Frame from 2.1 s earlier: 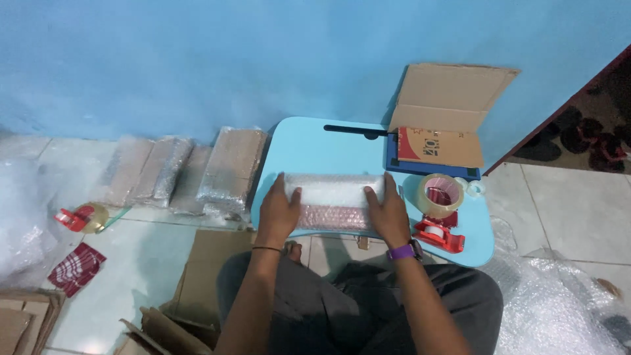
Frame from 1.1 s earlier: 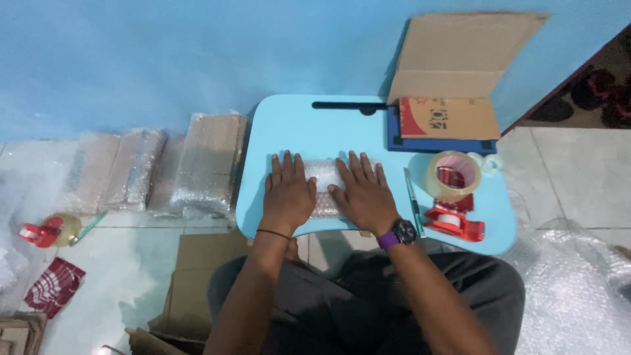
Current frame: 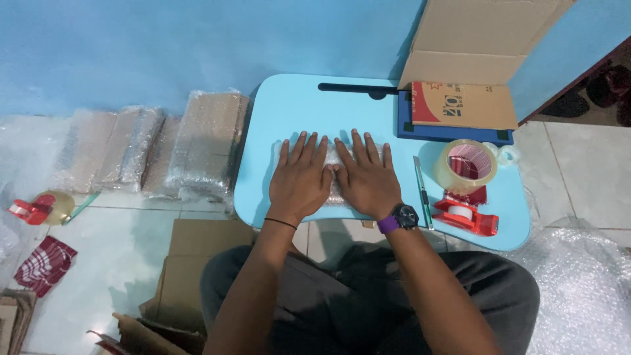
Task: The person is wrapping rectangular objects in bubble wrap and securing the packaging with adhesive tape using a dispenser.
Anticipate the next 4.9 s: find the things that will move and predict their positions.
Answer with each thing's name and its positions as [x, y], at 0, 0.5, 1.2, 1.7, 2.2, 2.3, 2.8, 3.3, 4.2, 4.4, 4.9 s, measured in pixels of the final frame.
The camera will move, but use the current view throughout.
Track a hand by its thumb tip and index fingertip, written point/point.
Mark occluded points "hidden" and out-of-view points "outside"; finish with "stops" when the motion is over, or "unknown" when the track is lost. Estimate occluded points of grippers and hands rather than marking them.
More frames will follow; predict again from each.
bubble-wrapped pink rectangular package: [333, 175] [325, 176] [338, 173] [347, 190] [345, 186] [345, 186] [331, 165] [319, 156] stops
left hand: [328, 165]/[325, 139] [280, 158]/[288, 139] [279, 204]/[280, 162] [295, 199]/[275, 175] [289, 196]/[285, 183] [289, 195]/[286, 183] [293, 197]/[287, 197] [287, 197]/[282, 192] [465, 234]/[477, 201] [468, 232]/[479, 208] [474, 232]/[483, 206]
right hand: [337, 164]/[339, 143] [352, 163]/[354, 145] [373, 225]/[369, 183] [393, 144]/[404, 133] [333, 222]/[340, 180] [321, 244]/[330, 197] [351, 223]/[344, 197] [357, 219]/[353, 190] [482, 207]/[476, 215] [486, 212]/[481, 223] [498, 210]/[497, 228]

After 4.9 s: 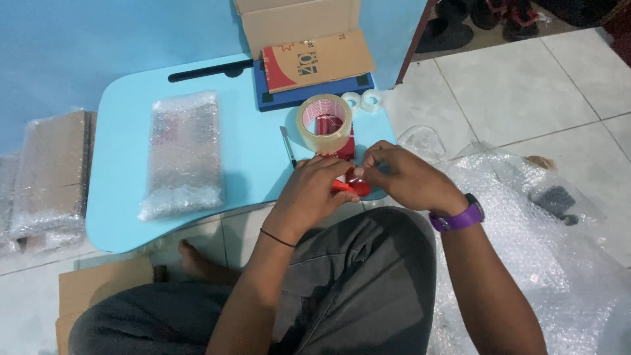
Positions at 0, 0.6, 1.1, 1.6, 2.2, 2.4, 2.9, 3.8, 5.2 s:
left hand: [353, 196]/[357, 166] [356, 196]/[362, 170] [357, 198]/[359, 173] [359, 197]/[361, 172] [237, 254]/[237, 245] [217, 243]/[212, 240] [206, 207]/[175, 189] [212, 197]/[199, 190] [126, 221]/[109, 195]
right hand: [360, 168]/[369, 186] [373, 178]/[377, 191] [373, 187]/[376, 189] [402, 193]/[392, 197] [266, 246]/[267, 214] [252, 234]/[252, 231] [221, 189]/[222, 194] [223, 201]/[231, 171] [220, 233]/[213, 221]

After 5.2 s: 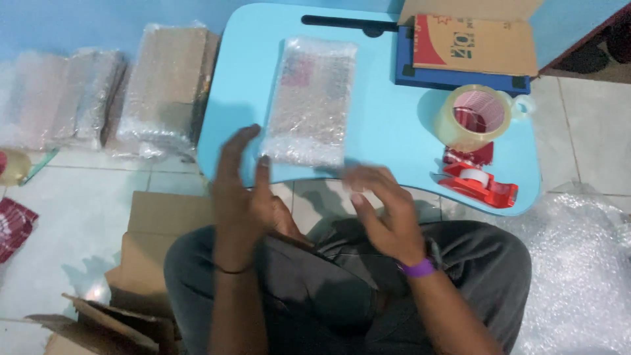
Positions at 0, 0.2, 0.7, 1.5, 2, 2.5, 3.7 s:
red tape dispenser: [478, 184] [478, 184] [478, 184] [478, 184] [478, 184] [478, 184] [494, 198]
green utility knife: hidden hidden hidden [358, 243] [548, 195] [502, 175] hidden
left hand: [268, 160]/[260, 129] [242, 156]/[229, 134] [239, 158]/[235, 136] [251, 168]/[243, 145] [268, 174]/[262, 149] [282, 181]/[287, 165] [481, 205]/[515, 189]
right hand: [349, 200]/[344, 186] [329, 234]/[319, 241] [290, 185]/[288, 177] [362, 245]/[366, 237] [556, 210]/[565, 212] [541, 209]/[524, 188] [491, 175]/[488, 184]

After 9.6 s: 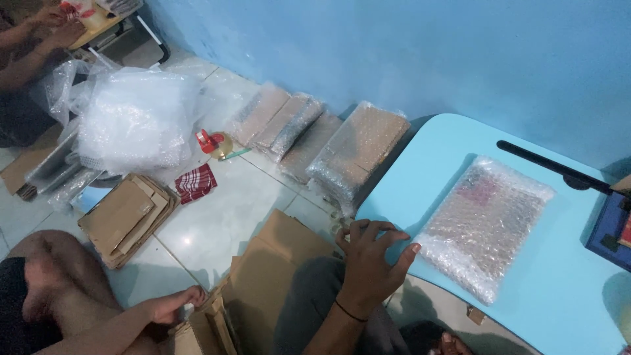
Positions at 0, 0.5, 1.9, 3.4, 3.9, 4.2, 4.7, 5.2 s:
bubble-wrapped pink rectangular package: [484, 227] [484, 227] [476, 218] [471, 226] [478, 226] [477, 231] [500, 245] [511, 258]
left hand: [416, 247]/[407, 243] [412, 248]/[408, 251] [407, 255]/[411, 231] [413, 270]/[412, 229] [418, 276]/[432, 242] [408, 284]/[428, 244] [501, 307]/[529, 297] [414, 211]/[427, 199]

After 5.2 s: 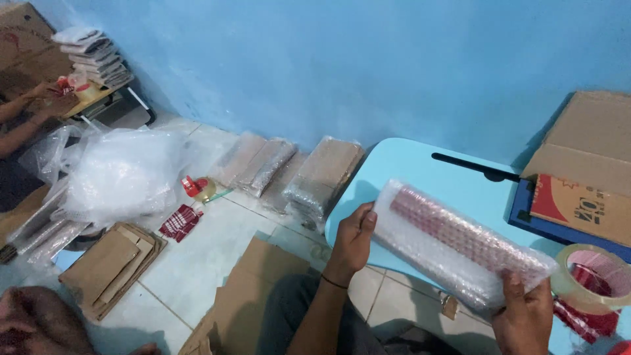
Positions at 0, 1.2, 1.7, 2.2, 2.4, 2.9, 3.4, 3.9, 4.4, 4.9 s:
bubble-wrapped pink rectangular package: [458, 248] [438, 257] [437, 256] [436, 266] [438, 268] [435, 278] [435, 284] [420, 282] [426, 267] [420, 245]
left hand: [373, 214]/[383, 206] [381, 217]/[376, 229] [380, 218]/[376, 228] [379, 223]/[381, 228] [381, 225]/[382, 216] [372, 229]/[389, 229] [379, 236]/[389, 242] [367, 214]/[380, 220] [385, 227]/[386, 207] [415, 235]/[414, 217]

